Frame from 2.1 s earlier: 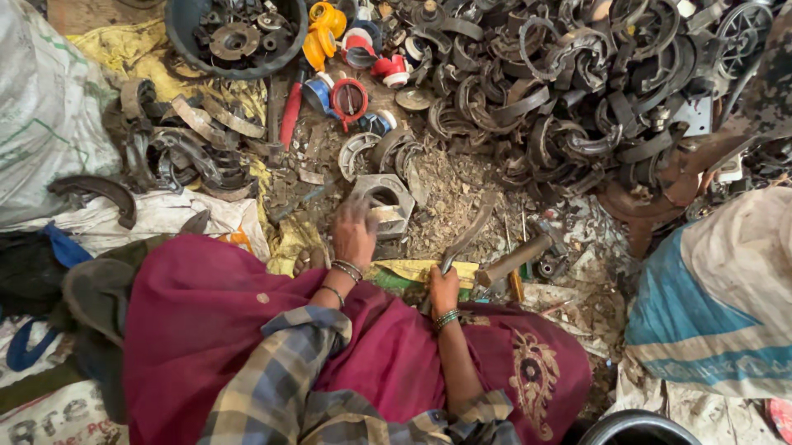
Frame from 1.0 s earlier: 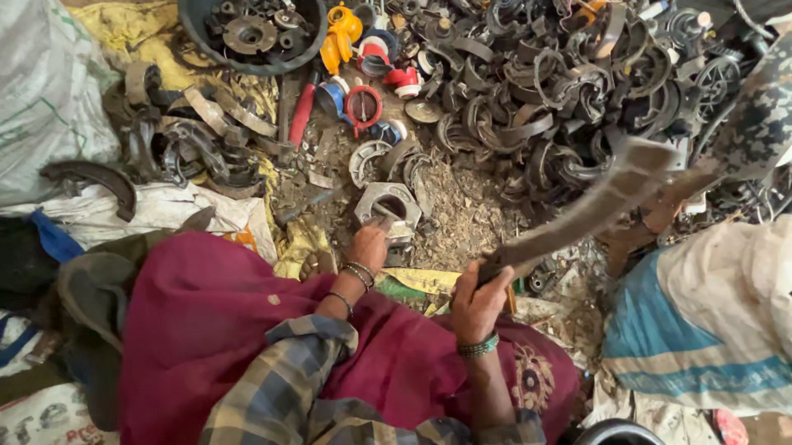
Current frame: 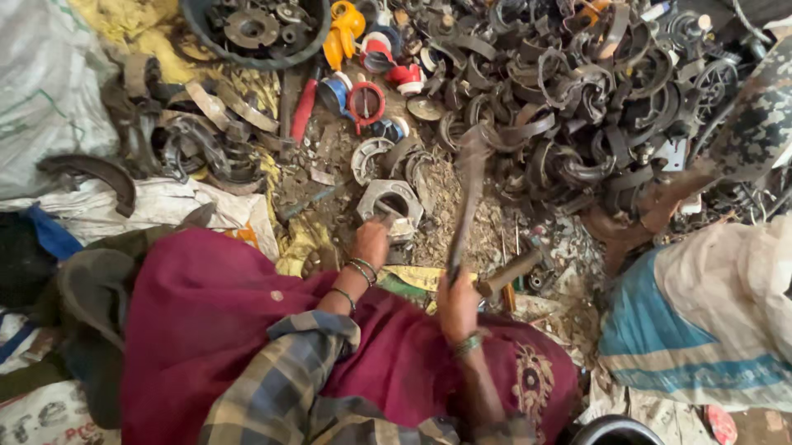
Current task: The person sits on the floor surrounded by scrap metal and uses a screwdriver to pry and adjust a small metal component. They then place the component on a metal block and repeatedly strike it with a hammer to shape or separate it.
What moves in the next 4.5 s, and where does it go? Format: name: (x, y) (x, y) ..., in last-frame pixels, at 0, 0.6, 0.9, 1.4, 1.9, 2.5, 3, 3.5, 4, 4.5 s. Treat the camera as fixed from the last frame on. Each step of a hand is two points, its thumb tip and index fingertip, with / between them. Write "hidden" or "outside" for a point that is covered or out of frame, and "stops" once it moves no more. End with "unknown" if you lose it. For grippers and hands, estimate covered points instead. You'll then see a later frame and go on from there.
curved machete blade: (467, 208) (458, 206) (584, 260) (638, 227) (528, 206) (458, 220) (433, 228) (499, 213) (568, 222) (440, 225)
small curved metal brake shoe: (398, 226) (399, 228) (400, 232) (399, 231) (394, 229) (401, 229) (399, 229) (404, 230) (401, 226) (380, 228)
left hand: (382, 236)/(390, 222) (387, 240)/(392, 225) (386, 238)/(393, 224) (389, 238)/(393, 221) (383, 237)/(385, 221) (386, 236)/(384, 238) (396, 228)/(393, 230) (390, 234)/(391, 232) (390, 222)/(389, 218) (370, 237)/(372, 217)
right hand: (444, 279)/(456, 273) (437, 279)/(449, 277) (472, 268)/(482, 263) (497, 269)/(505, 268) (473, 270)/(482, 272) (445, 283)/(454, 282) (424, 283)/(436, 283) (451, 266)/(465, 261) (471, 263)/(481, 264) (427, 282)/(434, 282)

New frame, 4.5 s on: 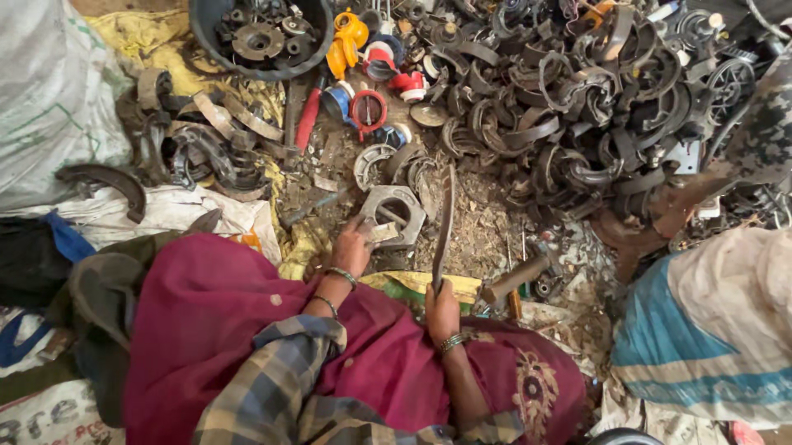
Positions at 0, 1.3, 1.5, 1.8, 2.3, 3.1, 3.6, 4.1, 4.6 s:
small curved metal brake shoe: (382, 232) (400, 240) (400, 249) (400, 250) (395, 252) (412, 268) (402, 245) (397, 233) (402, 229)
left hand: (372, 241)/(374, 221) (393, 267)/(396, 250) (394, 268)/(395, 251) (384, 241)/(403, 220) (388, 254)/(400, 240) (422, 277)/(402, 271) (402, 233)/(387, 245) (391, 223)/(386, 236) (404, 224)/(396, 221)

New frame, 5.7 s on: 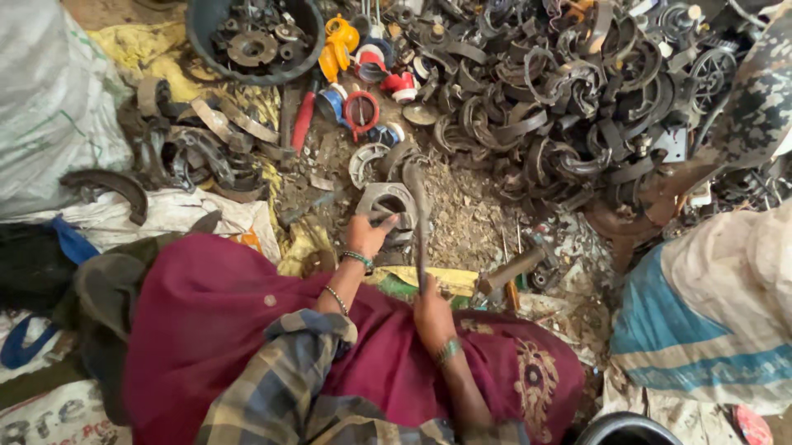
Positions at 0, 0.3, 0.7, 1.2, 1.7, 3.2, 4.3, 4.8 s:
curved machete blade: (421, 222) (523, 199) (425, 210) (426, 217) (429, 220) (423, 229) (432, 235) (431, 236)
small curved metal brake shoe: (394, 222) (395, 218) (391, 221) (395, 229) (397, 214) (379, 213) (390, 228) (380, 221)
left hand: (396, 221)/(385, 221) (391, 214)/(384, 216) (398, 218)/(388, 216) (403, 226)/(395, 220) (404, 223)/(398, 218) (372, 220)/(363, 237) (393, 243)/(386, 226) (383, 217)/(373, 213)
right hand: (417, 289)/(428, 272) (464, 286)/(485, 266) (419, 289)/(436, 268) (418, 282)/(434, 260) (427, 294)/(442, 268) (414, 288)/(425, 280) (418, 286)/(425, 284) (418, 288)/(424, 287)

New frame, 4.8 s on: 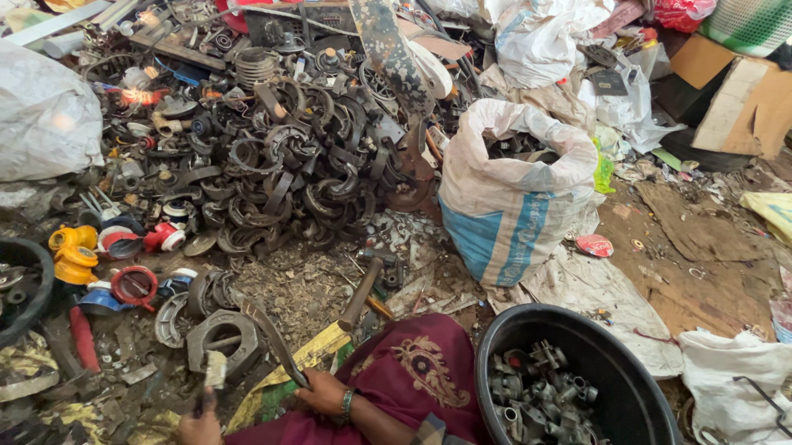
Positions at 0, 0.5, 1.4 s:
left hand: (209, 369)/(203, 372) (210, 377)/(211, 410) (232, 375)/(220, 370)
right hand: (297, 392)/(305, 385) (298, 384)/(309, 373) (295, 389)/(298, 367)

